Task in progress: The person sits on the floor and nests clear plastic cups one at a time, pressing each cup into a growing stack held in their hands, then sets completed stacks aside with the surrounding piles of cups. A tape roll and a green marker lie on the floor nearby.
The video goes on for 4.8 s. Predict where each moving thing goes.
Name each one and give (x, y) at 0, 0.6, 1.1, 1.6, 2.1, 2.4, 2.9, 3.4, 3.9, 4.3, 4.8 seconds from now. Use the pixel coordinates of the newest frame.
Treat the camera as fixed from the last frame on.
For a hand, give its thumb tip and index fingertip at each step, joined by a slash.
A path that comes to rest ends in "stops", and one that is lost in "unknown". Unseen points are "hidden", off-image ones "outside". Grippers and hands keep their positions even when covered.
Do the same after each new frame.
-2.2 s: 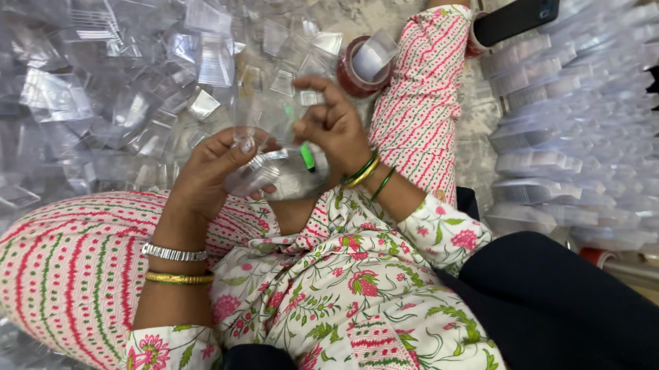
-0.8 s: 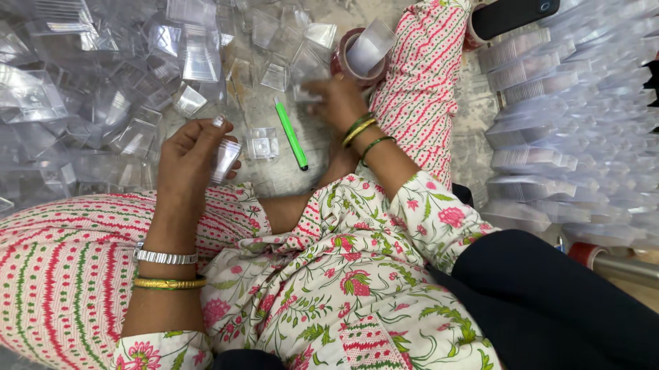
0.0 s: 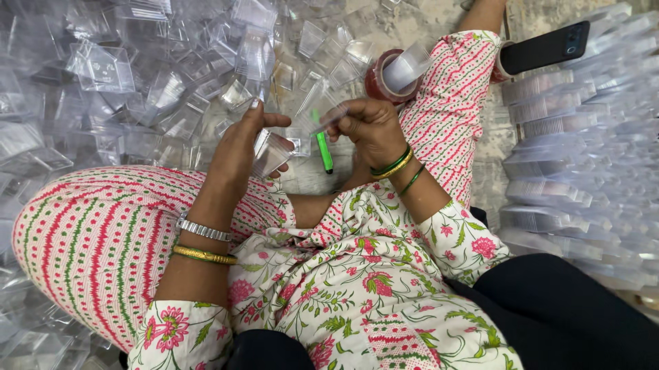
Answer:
stack of clear plastic cups: (270, 154) (271, 144) (223, 120) (243, 124) (262, 145) (284, 143) (282, 136) (261, 135) (255, 151) (269, 149) (280, 141)
clear plastic cup: hidden hidden hidden (283, 115) (303, 101) (321, 125) (302, 125) hidden hidden hidden hidden
clear plastic cup: hidden hidden hidden hidden hidden hidden hidden (344, 156) (404, 99) (344, 104) (300, 122)
left hand: (253, 105)/(286, 124) (241, 95)/(281, 116) (178, 89)/(204, 91) (227, 84)/(227, 95) (267, 112)/(263, 111) (302, 148)/(295, 109) (300, 148)/(295, 105) (291, 141)/(282, 110) (275, 141)/(266, 116) (287, 149)/(278, 118) (300, 142)/(292, 104)
right hand: (343, 121)/(336, 115) (310, 122)/(302, 104) (289, 118)/(270, 92) (304, 106)/(310, 68) (314, 95)/(308, 81) (323, 119)/(316, 108) (326, 118)/(319, 114) (331, 130)/(327, 104) (406, 80)/(406, 69) (364, 88)/(355, 82) (319, 135)/(311, 123)

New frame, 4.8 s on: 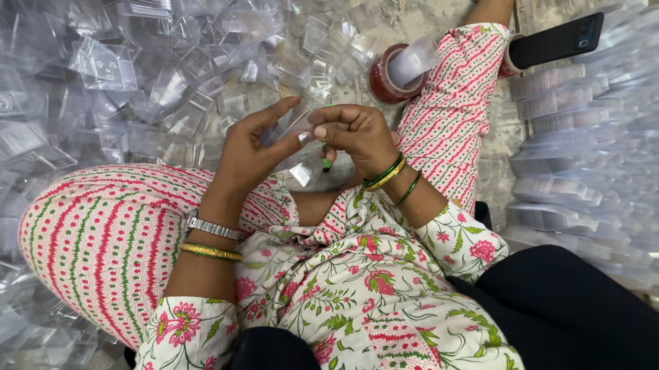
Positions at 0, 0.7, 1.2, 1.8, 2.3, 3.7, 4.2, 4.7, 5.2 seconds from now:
stack of clear plastic cups: (283, 139) (267, 114) (236, 114) (233, 113) (258, 127) (243, 122) (240, 119) (285, 155) (268, 131)
left hand: (302, 140)/(295, 102) (269, 109)/(255, 80) (210, 91)/(204, 76) (205, 75)/(200, 63) (255, 97)/(248, 96) (193, 87)/(230, 80) (196, 87)/(221, 77) (285, 130)/(277, 107) (263, 106)/(256, 87)
right hand: (322, 133)/(315, 120) (361, 91)/(359, 87) (337, 82)/(342, 81) (319, 120)/(307, 111) (337, 144)/(335, 135) (316, 117)/(321, 102) (291, 118)/(288, 115) (303, 119)/(293, 108) (344, 81)/(342, 54)

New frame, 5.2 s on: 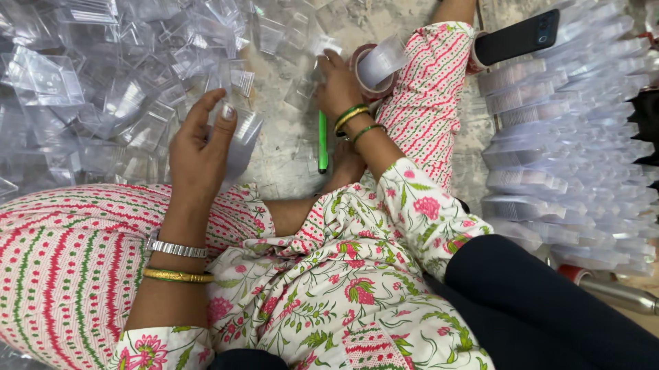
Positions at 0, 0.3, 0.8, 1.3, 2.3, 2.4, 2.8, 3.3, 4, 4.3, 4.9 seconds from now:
stack of clear plastic cups: (239, 139) (235, 137) (236, 136) (236, 137) (234, 130) (233, 129) (236, 131) (239, 131) (255, 147) (259, 156) (255, 168)
clear plastic cup: hidden hidden hidden hidden (288, 95) (285, 94) (285, 94) (287, 104) (277, 88) (277, 89) (275, 102)
left hand: (231, 113)/(222, 93) (223, 110)/(215, 91) (222, 104)/(212, 88) (224, 100)/(213, 83) (219, 95)/(206, 80) (218, 95)/(206, 79) (220, 97)/(209, 83) (223, 101)/(218, 92) (241, 110)/(254, 108) (256, 121)/(261, 107) (249, 116)/(267, 122)
right hand: (317, 82)/(312, 55) (335, 70)/(327, 43) (304, 91)/(297, 69) (307, 88)/(294, 73) (308, 101)/(304, 88) (315, 115)/(313, 106) (312, 98)/(310, 91) (302, 110)/(289, 92) (308, 94)/(300, 83) (308, 96)/(302, 86) (309, 109)/(301, 100)

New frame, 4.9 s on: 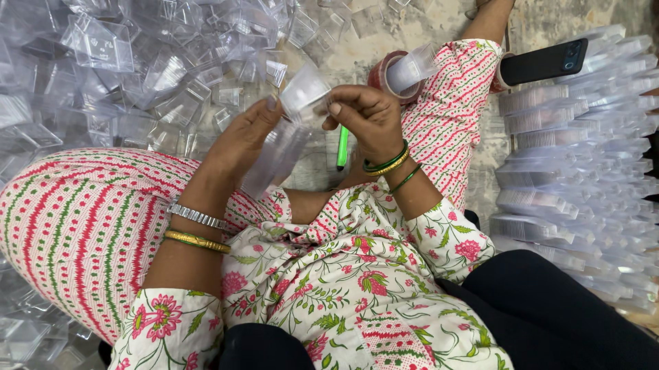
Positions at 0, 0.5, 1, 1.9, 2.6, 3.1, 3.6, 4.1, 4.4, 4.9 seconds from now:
stack of clear plastic cups: (276, 156) (276, 164) (271, 160) (259, 149) (245, 131) (247, 128) (249, 129) (249, 131) (251, 135) (274, 137)
clear plastic cup: (305, 95) (305, 98) (322, 87) (407, 92) hidden hidden hidden hidden hidden hidden
clear plastic cup: hidden hidden hidden hidden hidden hidden hidden (324, 78) (328, 66) (287, 79)
left hand: (278, 105)/(293, 114) (277, 109)/(291, 115) (268, 107)/(284, 114) (252, 97)/(267, 105) (224, 79)/(231, 86) (225, 77)/(231, 89) (229, 80)/(236, 85) (232, 82)/(237, 87) (242, 87)/(244, 96) (284, 108)/(266, 91)
right hand: (337, 105)/(330, 96) (331, 119)/(325, 106) (352, 99)/(347, 94) (415, 59)/(422, 57) (307, 117)/(296, 105) (312, 162)/(313, 156) (361, 93)/(363, 91) (344, 80)/(345, 85) (330, 48)/(347, 48) (304, 80)/(293, 77)

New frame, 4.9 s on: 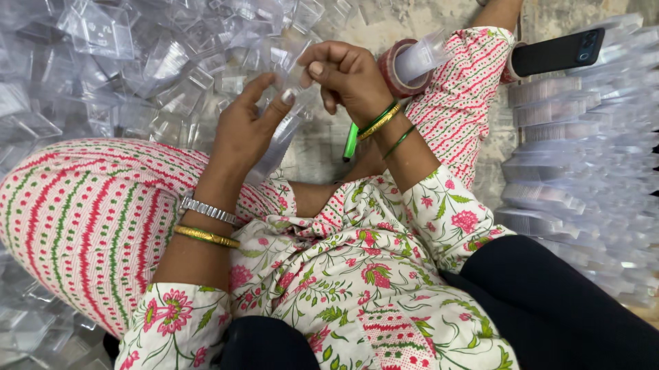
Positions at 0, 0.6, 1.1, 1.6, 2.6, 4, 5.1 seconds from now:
stack of clear plastic cups: (278, 128) (268, 123) (252, 111) (234, 119) (252, 108) (298, 146) (245, 136)
clear plastic cup: hidden hidden (323, 82) (431, 26) hidden hidden hidden
left hand: (289, 99)/(270, 80) (269, 85)/(266, 73) (225, 64)/(233, 55) (196, 65)/(227, 66) (190, 56)/(245, 49) (307, 148)/(307, 110) (243, 101)/(233, 78)
right hand: (310, 69)/(299, 66) (307, 92)/(293, 82) (345, 76)/(338, 77) (434, 47)/(437, 41) (359, 86)/(350, 68) (356, 110)/(341, 98) (398, 49)/(417, 19)

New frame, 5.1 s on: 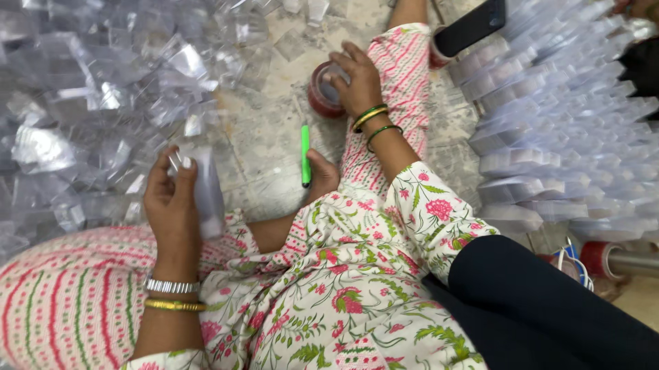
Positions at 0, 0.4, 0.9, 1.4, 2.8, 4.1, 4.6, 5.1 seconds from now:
stack of clear plastic cups: (203, 193) (164, 181) (55, 198) (208, 182) (266, 131) (472, 119) hidden hidden
black smartphone: (471, 28) (471, 28) (471, 28) (471, 28) (471, 28) hidden (443, 53) hidden
left hand: (190, 164)/(179, 147) (104, 172)/(127, 144) outside/(13, 173) (132, 164)/(186, 134) (143, 164)/(214, 148) (134, 171)/(161, 162) (151, 174)/(169, 168) (171, 167)/(182, 163)
right hand: (327, 72)/(333, 42) (257, 134)/(238, 105) (249, 135)/(246, 124) (285, 131)/(282, 107) (313, 118)/(247, 119) (486, 95)/(466, 105) (447, 36)/(456, 43) unknown

